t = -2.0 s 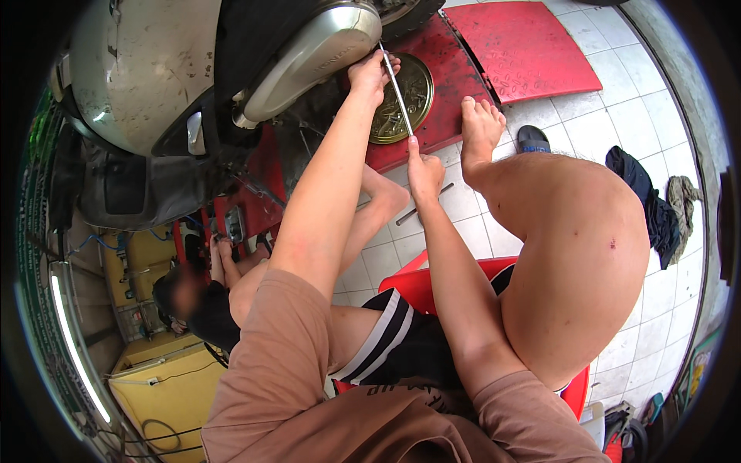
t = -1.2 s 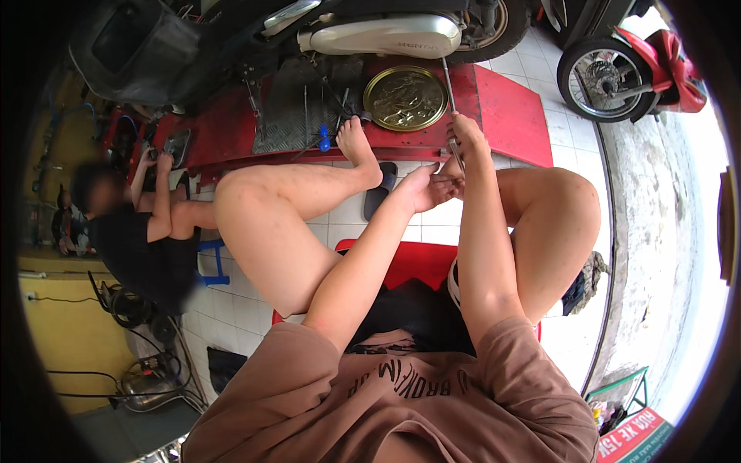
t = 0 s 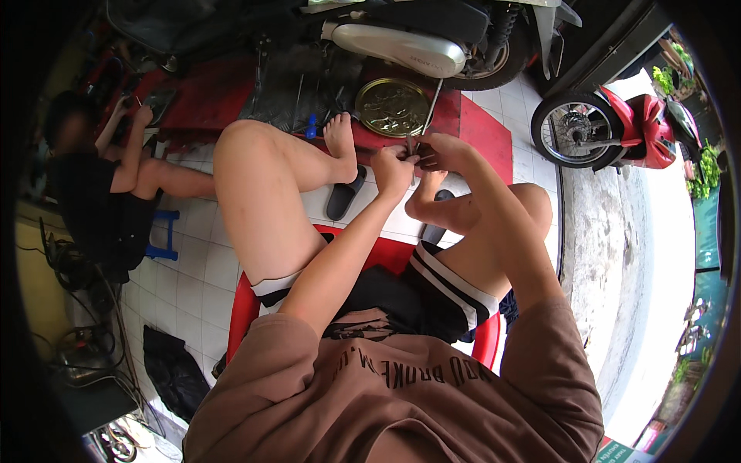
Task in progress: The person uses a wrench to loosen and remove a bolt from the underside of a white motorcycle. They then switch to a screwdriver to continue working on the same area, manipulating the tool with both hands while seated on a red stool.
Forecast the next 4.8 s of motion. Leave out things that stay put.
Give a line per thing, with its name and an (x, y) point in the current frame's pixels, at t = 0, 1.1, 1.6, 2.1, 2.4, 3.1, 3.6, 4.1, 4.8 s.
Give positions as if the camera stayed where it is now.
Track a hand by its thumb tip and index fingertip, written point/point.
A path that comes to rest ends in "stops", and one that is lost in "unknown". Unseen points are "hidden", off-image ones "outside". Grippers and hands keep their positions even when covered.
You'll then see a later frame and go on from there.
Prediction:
metal T-handle socket wrench: (425, 130) (421, 123) (427, 127) (424, 132) (421, 130) (423, 124) (425, 123) (418, 126) (414, 118)
left hand: (414, 156)/(411, 152) (424, 140)/(409, 134) (418, 161)/(400, 142) (423, 172)/(406, 141) (422, 190)/(414, 155) (417, 151)/(411, 163) (420, 152)/(419, 148) (438, 169)/(437, 155) (417, 140)/(422, 129)
right hand: (416, 137)/(412, 148) (422, 121)/(414, 124) (428, 109)/(416, 122) (441, 95)/(415, 122) (444, 93)/(415, 119) (439, 93)/(413, 114) (425, 133)/(419, 138) (425, 122)/(417, 126) (424, 125)/(417, 127)

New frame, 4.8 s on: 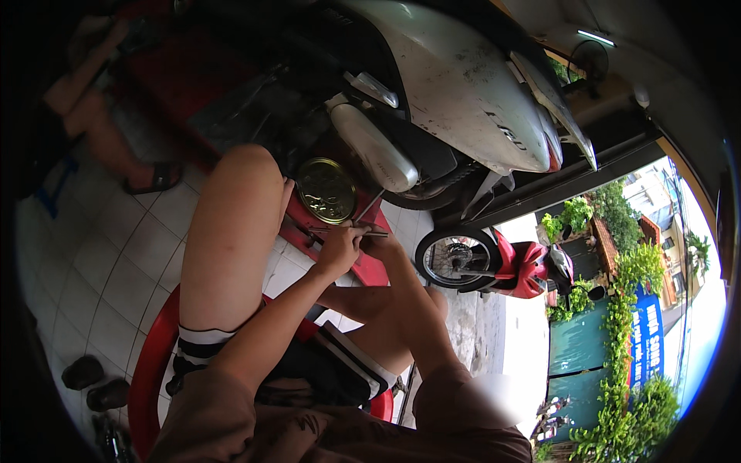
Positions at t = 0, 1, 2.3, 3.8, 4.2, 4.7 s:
left hand: (361, 237)/(367, 230) (366, 266)/(366, 259) (366, 270)/(367, 250) (353, 245)/(348, 251) (356, 241)/(346, 248) (348, 272)/(339, 270)
right hand: (360, 224)/(353, 223) (364, 229)/(355, 231) (361, 222)/(354, 220) (351, 211)/(347, 215) (355, 206)/(348, 211) (343, 226)/(339, 230)

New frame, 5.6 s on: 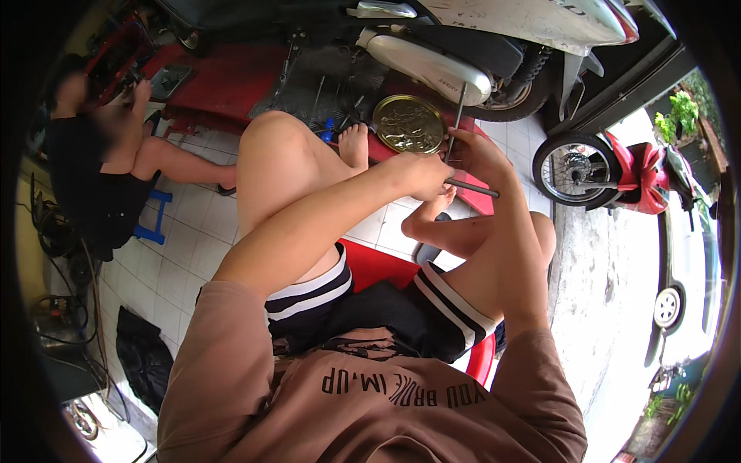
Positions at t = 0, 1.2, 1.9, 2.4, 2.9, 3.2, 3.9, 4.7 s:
metal T-handle socket wrench: (453, 139) (441, 105) (447, 189) (464, 166) (456, 159) (444, 163) (446, 156) (452, 153)
left hand: (441, 193)/(439, 180) (446, 161)/(445, 153) (419, 165)/(427, 169) (429, 173)/(430, 171) (390, 143)/(390, 141) (404, 145)/(404, 139) (358, 114)/(353, 112) (331, 115)/(317, 117)
right hand: (451, 129)/(443, 137) (458, 111)/(443, 118) (419, 153)/(416, 157) (460, 169)/(457, 176) (452, 163)/(455, 169) (447, 165)/(453, 167) (443, 165)/(443, 163) (451, 155)/(454, 155)

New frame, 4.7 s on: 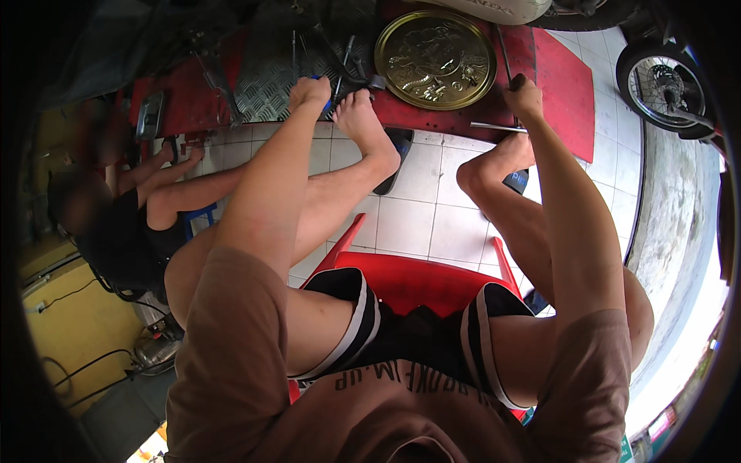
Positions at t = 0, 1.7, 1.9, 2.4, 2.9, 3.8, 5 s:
metal T-handle socket wrench: (511, 83) (460, 163) stops
blue-handled screwdriver: (321, 83) (482, 305) (471, 285) (439, 346) (435, 371) (419, 205) (398, 95)
left hand: (321, 80)/(308, 86) (340, 44)/(329, 60) (296, 20)/(298, 24) (250, 3)/outside (239, 1)/outside outside outside
right hand: (509, 87)/(513, 84) (516, 228)/(510, 208) (512, 224)/(508, 207) (508, 230)/(507, 211) (506, 240)/(507, 225) (448, 182)/(450, 169) (406, 81)/(409, 74)

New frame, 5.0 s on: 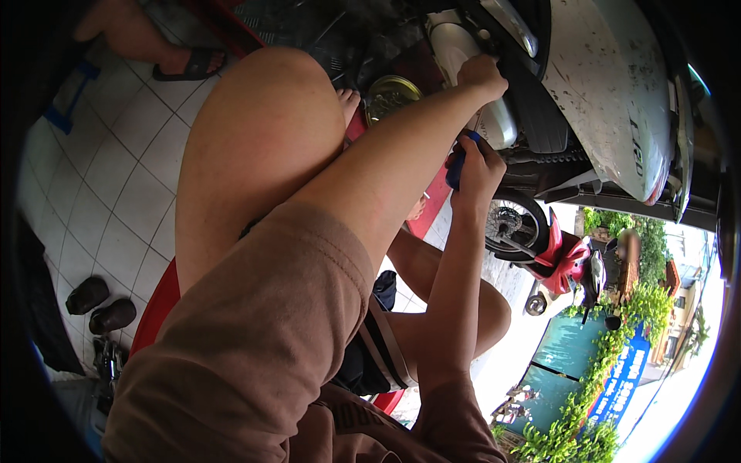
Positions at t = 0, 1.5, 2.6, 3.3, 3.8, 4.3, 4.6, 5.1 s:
blue-handled screwdriver: (467, 141) (485, 107) (462, 112) (471, 114) (472, 103) (469, 99) (468, 114) (466, 94)
left hand: (498, 80)/(497, 60) (482, 147)/(495, 127) (457, 139)/(468, 120) (474, 145)/(462, 122) (473, 135)/(448, 115) (479, 126)/(443, 127) (465, 144)/(460, 126) (474, 102)/(450, 114)
right hand: (465, 137)/(460, 133) (482, 96)/(472, 93) (466, 93)/(456, 92) (476, 92)/(465, 91) (484, 91)/(468, 94) (482, 90)/(464, 86) (474, 89)/(464, 94) (475, 83)/(459, 87)

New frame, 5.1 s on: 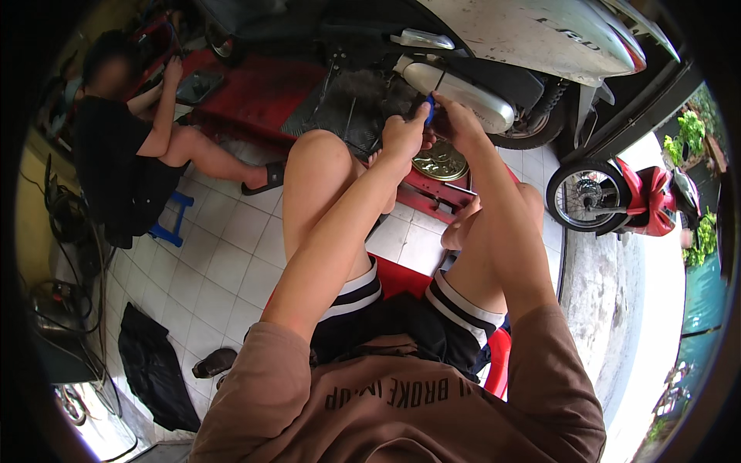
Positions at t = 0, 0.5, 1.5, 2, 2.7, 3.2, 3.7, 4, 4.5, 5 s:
blue-handled screwdriver: (430, 104) (434, 112) (440, 107) (437, 109) (433, 102) (439, 94) (435, 110) (435, 109) (430, 101) (446, 113)
left hand: (428, 105)/(426, 122) (431, 129)/(428, 100) (449, 121)/(425, 114) (440, 124)/(426, 122) (433, 107)/(427, 129) (437, 126)/(431, 103) (440, 122)/(420, 122) (438, 126)/(425, 113) (433, 106)/(432, 127) (447, 128)/(432, 123)

